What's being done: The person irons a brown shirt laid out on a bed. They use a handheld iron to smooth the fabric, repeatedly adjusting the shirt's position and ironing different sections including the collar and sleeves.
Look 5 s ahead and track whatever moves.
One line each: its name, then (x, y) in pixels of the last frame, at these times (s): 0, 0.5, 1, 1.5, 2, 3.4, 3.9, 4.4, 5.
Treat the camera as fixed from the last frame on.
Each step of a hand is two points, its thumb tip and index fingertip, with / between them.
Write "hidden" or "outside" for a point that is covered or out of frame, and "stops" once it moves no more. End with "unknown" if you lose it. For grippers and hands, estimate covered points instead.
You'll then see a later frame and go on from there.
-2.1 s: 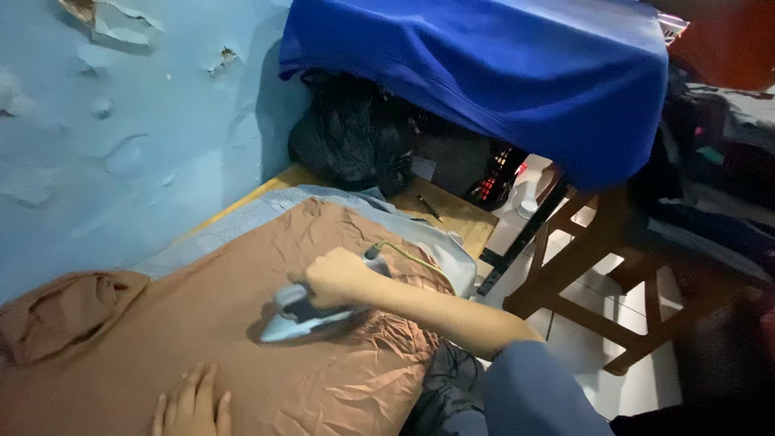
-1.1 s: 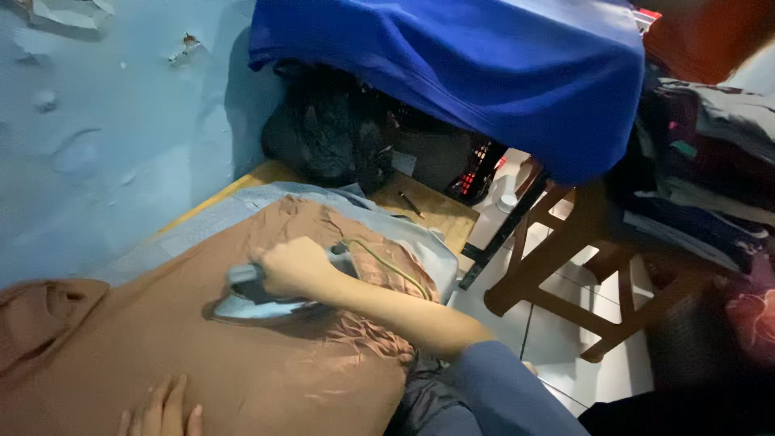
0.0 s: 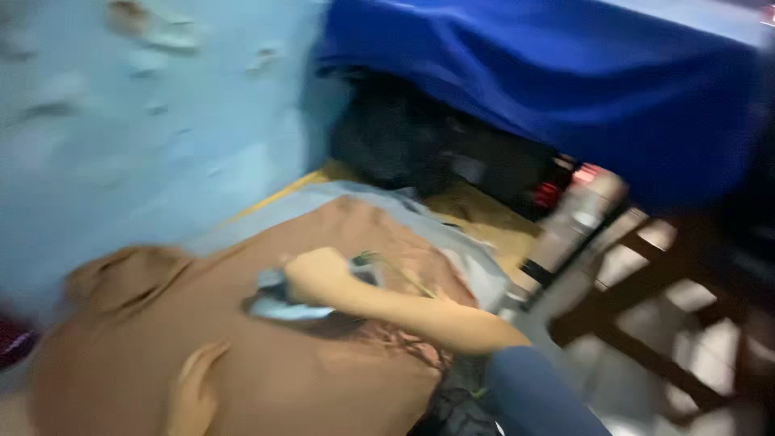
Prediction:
light blue clothes iron: (305, 297) outside (203, 434) (108, 398) (157, 343) (338, 237) (424, 208) (419, 214) (303, 405)
brown long-sleeved shirt: (248, 339) (229, 412) (259, 425) (234, 431) (235, 414) (255, 382) hidden hidden (285, 380)
left hand: (202, 376)/(225, 343) (152, 423)/(157, 398) outside/(97, 434) outside outside outside unknown
right hand: (293, 283)/(291, 268) (284, 356)/(270, 347) (227, 361)/(214, 347) (111, 359)/(97, 348) (176, 284)/(161, 278) (397, 172)/(386, 155) (482, 173)/(481, 165) (466, 172)/(478, 157) (416, 284)/(430, 265)

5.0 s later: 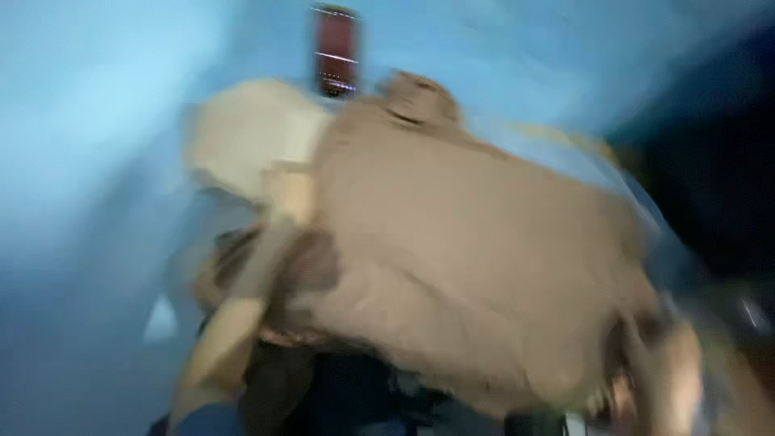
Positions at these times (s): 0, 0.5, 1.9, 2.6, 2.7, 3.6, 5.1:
brown long-sleeved shirt: (448, 248) (412, 216) (443, 223) (470, 262) (469, 250) (414, 278) (404, 272)
left hand: (298, 174)/(289, 164) (268, 150)/(254, 150) (269, 144)/(267, 123) (299, 164)/(290, 156) (274, 147)/(266, 143) (348, 205)/(338, 182) (398, 156)/(395, 156)
right hand: (620, 308)/(653, 310) (632, 249)/(636, 248) (680, 269)/(693, 260) (533, 354)/(547, 339) (542, 358)/(558, 343) (475, 235)/(448, 197) (576, 74)/(575, 62)

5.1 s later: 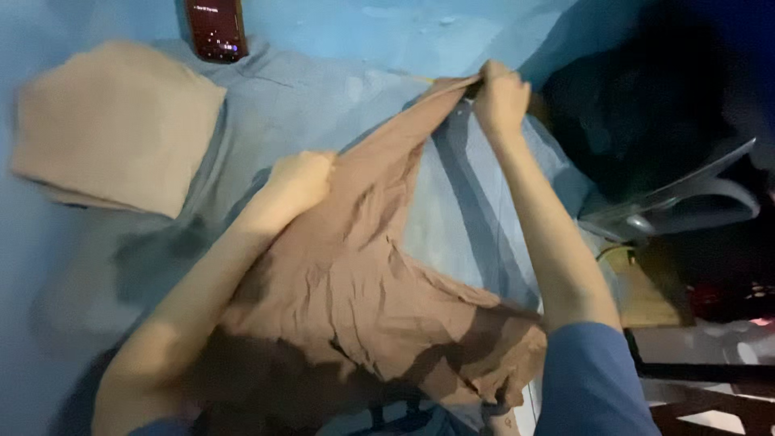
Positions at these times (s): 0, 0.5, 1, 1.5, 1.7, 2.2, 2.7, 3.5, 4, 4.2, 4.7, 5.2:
light blue clothes iron: (672, 203) (672, 203) (672, 203) (672, 203) (672, 203) (672, 203) (672, 203) (405, 153) (361, 138) (358, 132) (350, 138) (350, 137)
brown long-sleeved shirt: (357, 291) (375, 247) (363, 254) (366, 247) (363, 250) (369, 234) (359, 239) (349, 267) (358, 263) (354, 260) (356, 258) (352, 254)
left hand: (333, 175)/(329, 175) (378, 184)/(373, 194) (323, 159)/(313, 151) (351, 175)/(352, 147) (331, 169)/(336, 142) (331, 171)/(335, 146) (323, 174)/(326, 151) (313, 161)/(311, 137) (301, 160)/(306, 142) stops
right hand: (488, 80)/(486, 68) (627, 61)/(649, 29) (421, 78)/(426, 49) (424, 81)/(427, 64) (434, 80)/(438, 63) (505, 110)/(497, 90) (709, 192)/(716, 182) (393, 133)/(419, 137) (355, 115)/(365, 109) (356, 106)/(362, 100) (340, 109)/(352, 105) (337, 107)/(356, 104)

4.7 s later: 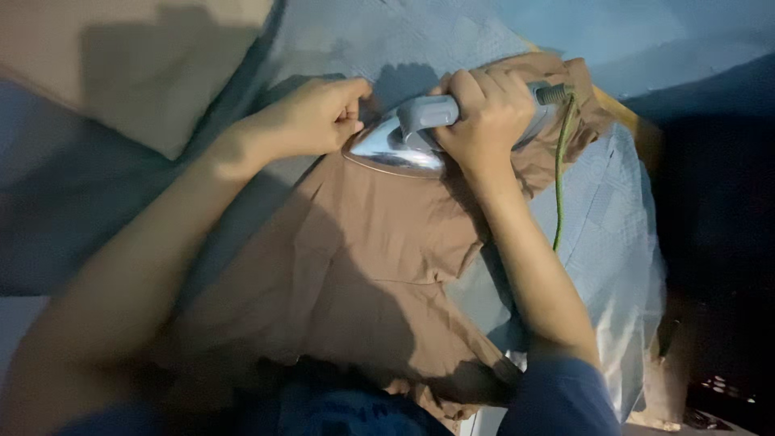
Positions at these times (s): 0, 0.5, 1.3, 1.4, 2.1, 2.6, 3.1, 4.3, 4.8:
light blue clothes iron: (430, 133) (431, 129) (535, 100) (528, 112) (524, 132) (499, 172) (520, 158) (492, 149) (504, 76)
brown long-sleeved shirt: (375, 272) (372, 268) (380, 261) (378, 265) (374, 256) (371, 259) (375, 254) (380, 262) (390, 256)
left hand: (357, 120)/(369, 98) (359, 123)/(368, 104) (362, 127)/(368, 121) (361, 127)/(368, 120) (361, 120)/(371, 116) (359, 122)/(370, 120) (359, 121)/(371, 120) (359, 123)/(372, 122) (364, 120)/(373, 110)
right hand: (436, 92)/(455, 95) (434, 87)/(460, 94) (551, 60)/(564, 63) (539, 78)/(556, 76) (534, 95)/(548, 104) (504, 151)/(525, 167) (528, 131)/(542, 144) (503, 113)/(521, 120) (518, 26)/(528, 27)

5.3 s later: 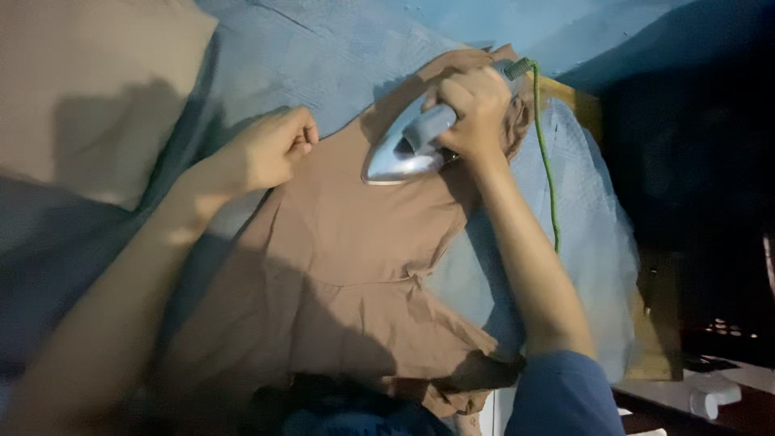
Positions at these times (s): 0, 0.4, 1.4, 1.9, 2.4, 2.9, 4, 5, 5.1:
light blue clothes iron: (426, 136) (421, 96) (373, 115) (377, 135) (353, 150) (342, 192) (433, 224) (475, 127) (478, 119)
brown long-sleeved shirt: (351, 269) (349, 277) (345, 274) (348, 280) (341, 282) (343, 284) (338, 281) (362, 271) (360, 275)
left hand: (304, 147)/(308, 139) (302, 151)/(304, 140) (295, 145)/(295, 135) (261, 205)/(242, 198) (258, 198)/(240, 189) (255, 194)/(237, 192) (261, 193)/(249, 186) (271, 194)/(256, 196) (275, 194)/(257, 195)
right hand: (426, 101)/(441, 102) (424, 60)/(432, 57) (362, 69)/(383, 77) (368, 98)/(383, 96) (342, 112)/(362, 113) (318, 172)/(344, 171) (427, 220)/(453, 225) unknown

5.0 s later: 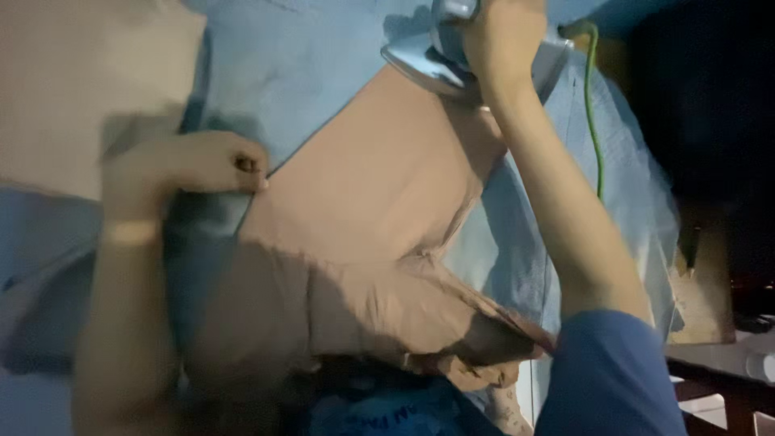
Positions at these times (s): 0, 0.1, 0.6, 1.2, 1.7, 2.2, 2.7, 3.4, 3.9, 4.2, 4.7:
light blue clothes iron: (464, 81) (467, 72) (503, 72) (492, 63) (475, 46) (485, 39) (497, 45) (492, 54) (457, 94) (421, 109) (461, 52)
brown long-sleeved shirt: (363, 248) (362, 253) (363, 246) (373, 237) (381, 231) (379, 234) (387, 229) (374, 237) (365, 240) (368, 240) (373, 233)
left hand: (260, 182)/(245, 186) (264, 182)/(248, 186) (273, 178)/(248, 176) (341, 141)/(329, 124) (374, 167)/(365, 117) (354, 147)/(345, 100) (338, 134)/(330, 125) (331, 126)/(318, 128) (324, 123)/(312, 126) stops

